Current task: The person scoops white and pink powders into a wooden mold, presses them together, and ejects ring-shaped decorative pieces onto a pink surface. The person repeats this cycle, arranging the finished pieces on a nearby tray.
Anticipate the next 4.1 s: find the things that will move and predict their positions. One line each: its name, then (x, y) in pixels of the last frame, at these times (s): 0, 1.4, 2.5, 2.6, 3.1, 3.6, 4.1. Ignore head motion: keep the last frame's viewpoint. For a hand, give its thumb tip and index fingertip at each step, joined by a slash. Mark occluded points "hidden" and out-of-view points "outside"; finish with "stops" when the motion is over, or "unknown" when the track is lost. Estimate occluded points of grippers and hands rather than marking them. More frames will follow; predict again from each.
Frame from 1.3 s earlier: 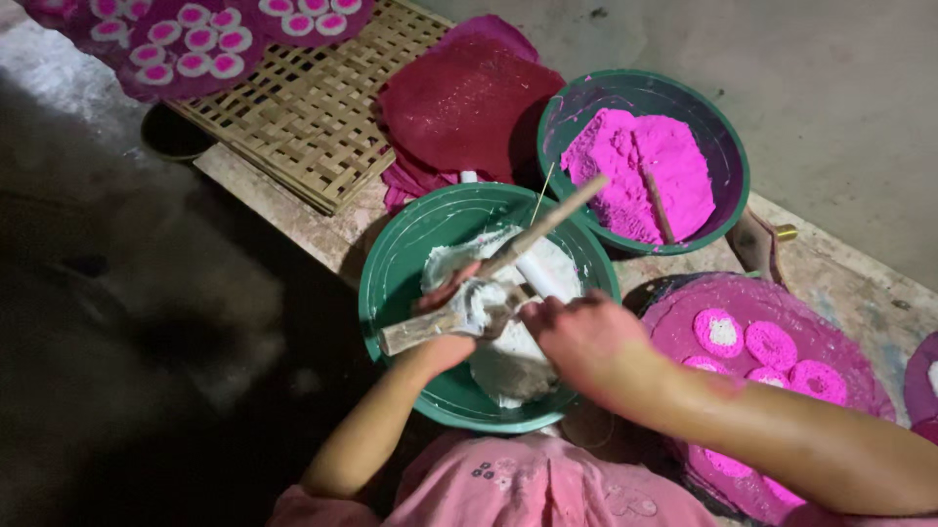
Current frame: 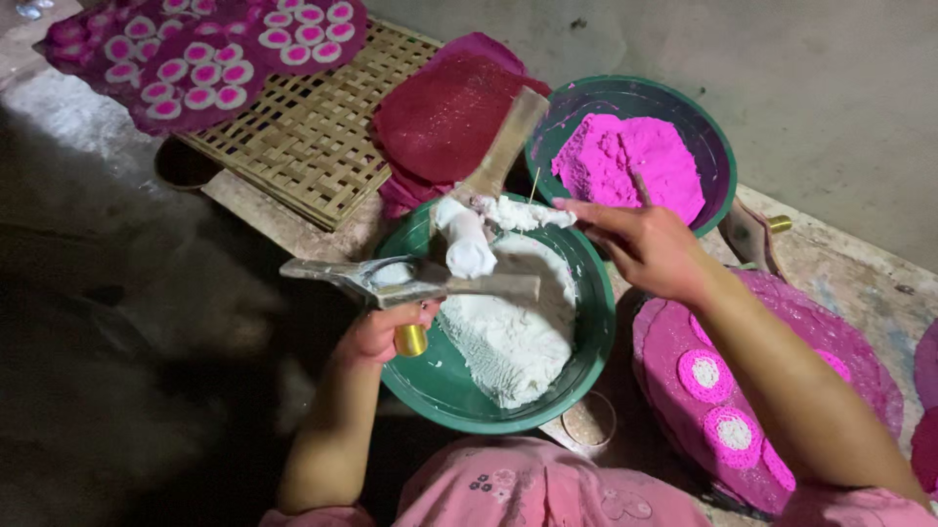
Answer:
wooden dough press with brass nozzle: (403, 278) (646, 404) outside outside outside (821, 448) (784, 420)
flat wooden spatula: (550, 215) (504, 317) stops
pink mesh sheet with eight pink-rimmed rounds: (747, 392) (747, 392) (754, 408) (749, 407) (766, 402) (764, 380) (764, 380)
round turntable covered in pink mesh: (755, 403) (755, 403) (743, 409) (737, 408) (753, 401) (751, 378) (751, 378)
left hand: (422, 312)/(438, 296) (642, 451)/(640, 392) (666, 459)/(627, 402) (660, 455)/(632, 405) (695, 375)/(683, 337) (753, 331)/(784, 342) (712, 319)/(732, 332)
right hand: (599, 242)/(561, 205) (786, 424)/(822, 322) outside outside outside/(912, 522) (885, 492)/(822, 507) (827, 464)/(815, 509)

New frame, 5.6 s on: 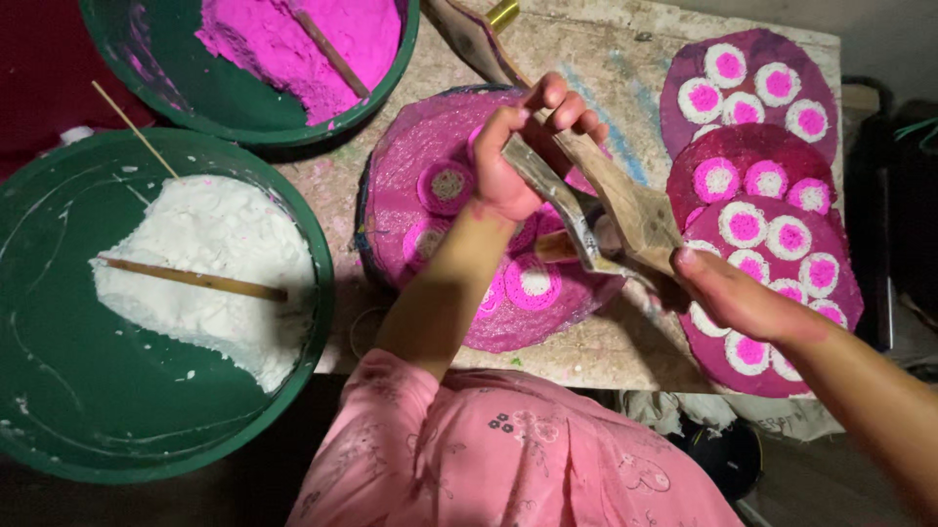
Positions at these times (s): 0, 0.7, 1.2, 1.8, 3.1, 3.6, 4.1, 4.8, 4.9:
wooden dough press with brass nozzle: (619, 227) (599, 199) (585, 138) (554, 135) (583, 100) stops
left hand: (521, 114)/(544, 111) (505, 88)/(533, 104) (478, 6)/(510, 36) outside (484, 325)/(479, 318) (477, 300)/(472, 300) (388, 252)/(378, 220) (401, 234)/(397, 201) (402, 234)/(410, 208)
right hand: (682, 252)/(654, 295) (642, 223)/(647, 252) (631, 150)/(636, 197) (601, 146)/(594, 181) (643, 248)/(668, 227) (684, 277)/(701, 264) (610, 245)/(624, 229) (601, 232)/(610, 223) (603, 234)/(607, 222)

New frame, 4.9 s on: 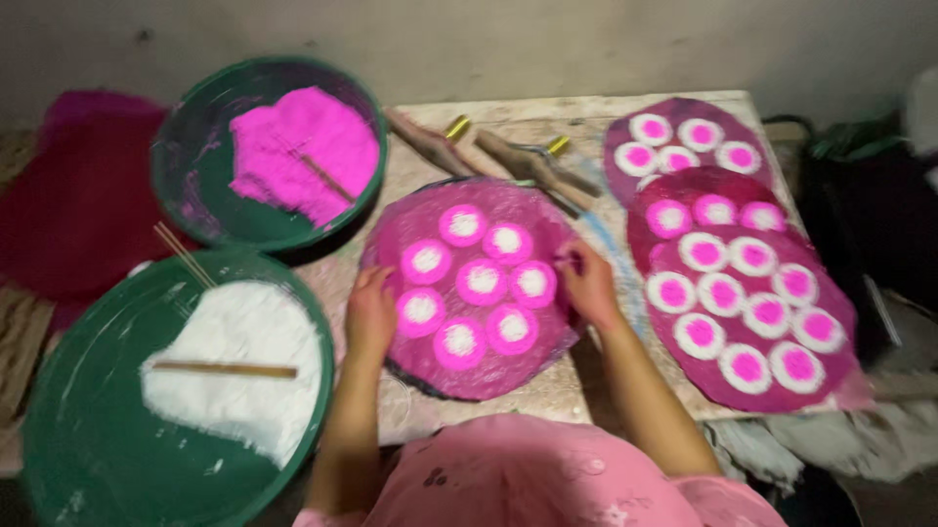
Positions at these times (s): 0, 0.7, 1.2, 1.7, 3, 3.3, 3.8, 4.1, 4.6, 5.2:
wooden dough press with brass nozzle: (536, 164) (536, 164) (536, 164) (533, 162) (579, 239) (494, 302) (450, 300) (465, 282) (459, 301) (607, 242)
thin white ring mold: hidden hidden hidden hidden (438, 314) (433, 319) (423, 328) (423, 328) (423, 328) (442, 314)
pink mesh sheet with eight pink-rimmed rounds: (478, 283) (624, 305) (687, 337) (678, 320) stops
left hand: (390, 288)/(393, 265) (547, 264)/(570, 222) (630, 263)/(658, 235) (399, 376)/(386, 348) (435, 289)/(419, 269) (348, 240)/(385, 238) (314, 267)/(350, 276) (338, 250)/(368, 261) (333, 268)/(365, 277) (431, 349)/(429, 319)
right hand: (556, 256)/(557, 246) (739, 341)/(759, 303) (795, 385)/(821, 368) (566, 196)/(584, 154) (616, 267)/(576, 283) (515, 298)/(522, 345) (462, 296)/(501, 321) (479, 285)/(504, 294) (479, 296)/(502, 311) (649, 271)/(617, 294)

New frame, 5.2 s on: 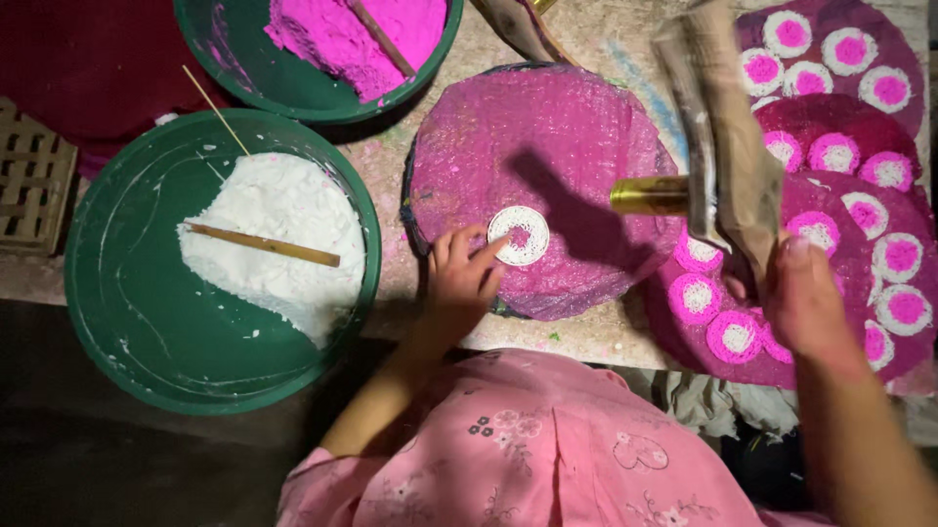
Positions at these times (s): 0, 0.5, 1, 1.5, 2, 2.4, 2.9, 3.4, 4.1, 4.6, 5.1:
wooden dough press with brass nozzle: (725, 183) (775, 206) (787, 206) (470, 171) (295, 462) (159, 465) (42, 331) (131, 300) (34, 285) (26, 327) (13, 328)
flat wooden spatula: (264, 244) (264, 244) (264, 244) (264, 244) (264, 244) (264, 244) (264, 244) (264, 244) (257, 226) (252, 213) (225, 218)
thin white ring mold: (517, 236) (521, 234) (514, 224) (478, 190) (445, 158) stops
left hand: (499, 271)/(504, 240) (523, 285)/(531, 252) (532, 255)/(490, 174) (490, 191)/(461, 132) (328, 445)/(353, 406) (219, 433)/(243, 397) (207, 328)/(235, 320) (199, 321)/(198, 289) (37, 254)/(47, 220) (93, 301)/(14, 294) (76, 298)/(9, 287)
right hand: (797, 236)/(732, 251) (811, 276)/(733, 269) (802, 286)/(722, 276) (510, 312)/(519, 231) (415, 414)/(367, 330) (259, 480)/(307, 419) (117, 193)/(30, 171) (157, 244)/(141, 223) (68, 298)/outside (229, 226)/(227, 212) (185, 229)/(175, 230)

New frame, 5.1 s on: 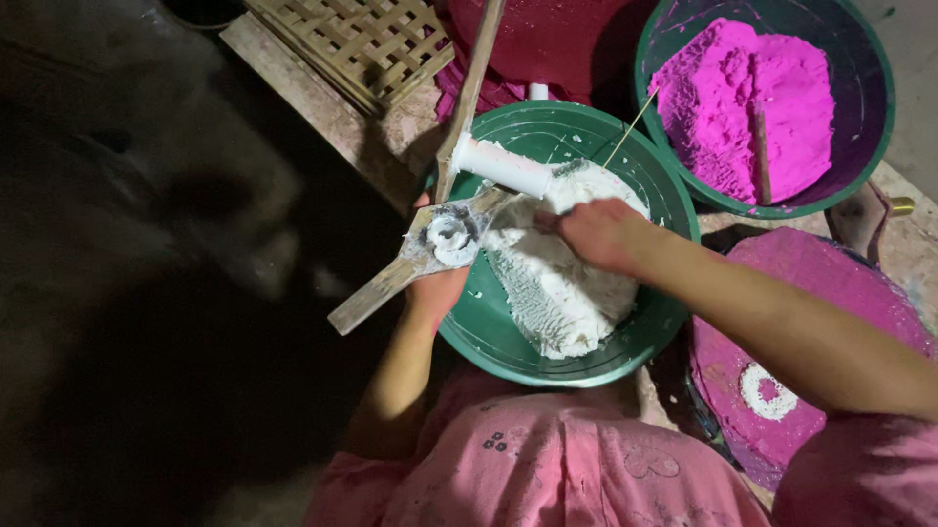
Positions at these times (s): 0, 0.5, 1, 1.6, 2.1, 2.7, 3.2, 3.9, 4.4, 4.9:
wooden dough press with brass nozzle: (447, 234) (449, 233) (526, 281) (515, 253) (542, 262) (543, 256) (533, 203) (505, 129) (735, 374) outside
flat wooden spatula: (545, 221) (593, 287) (637, 281) (610, 263) (586, 277) (578, 259) (574, 258) (608, 257) (615, 274) (615, 274)
left hand: (474, 232)/(445, 194) (477, 233)/(446, 193) (540, 293)/(535, 226) (536, 269)/(530, 203) (563, 278)/(569, 218) (546, 272)/(563, 208) (547, 204)/(527, 125) (535, 164)/(535, 129) (720, 411)/(721, 385) (776, 524)/(802, 491)
right hand: (573, 235)/(551, 225) (602, 306)/(623, 304) (689, 305)/(655, 289) (722, 324)/(705, 284) (670, 350)/(672, 344) (631, 322)/(640, 323) (610, 303)/(608, 249) (629, 286)/(630, 232) outside outside

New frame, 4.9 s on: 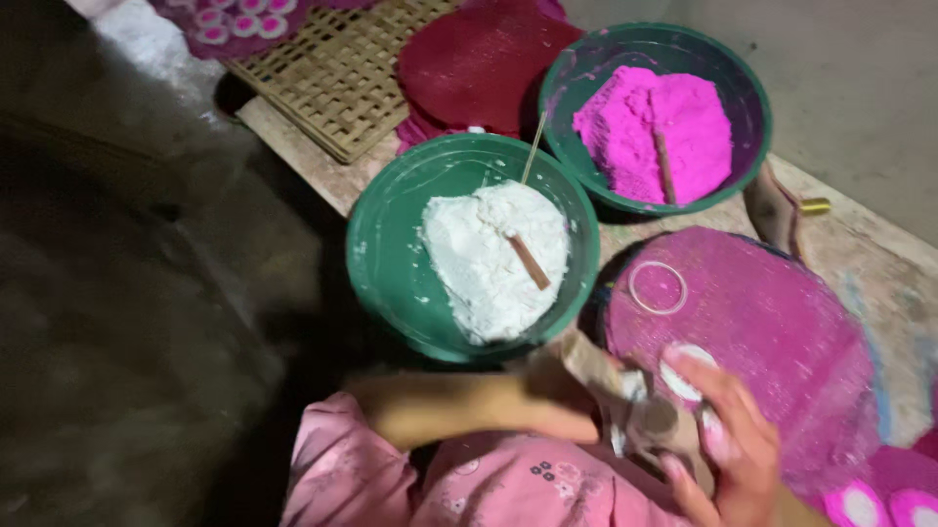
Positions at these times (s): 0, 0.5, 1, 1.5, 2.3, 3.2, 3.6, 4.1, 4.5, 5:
wooden dough press with brass nozzle: (645, 417) (875, 442) outside (932, 518) (751, 445) (694, 345) (721, 356) (692, 349) (819, 392) outside
thin white ring mold: (658, 287) (658, 287) (658, 287) (658, 287) (658, 287) (658, 287) (658, 287) (658, 287) (658, 287) (661, 359)
round turntable covered in pink mesh: (740, 351) (740, 351) (723, 369) (735, 365) (729, 358) stops
left hand: (609, 438)/(639, 412) (690, 332)/(700, 280) (609, 379)/(587, 321) (635, 402)/(632, 334) (710, 331)/(752, 323) (618, 250)/(635, 255) (648, 264)/(664, 269) (624, 252)/(641, 258) (691, 289)/(714, 294) (662, 386)/(677, 304)
right hand: (655, 460)/(701, 420) outside/(820, 468) outside/(839, 486) outside/(835, 505) outside/(736, 503) (741, 380)/(720, 431) (757, 387)/(753, 433) (721, 383)/(715, 424) (876, 448)/(850, 490) outside/(850, 520)

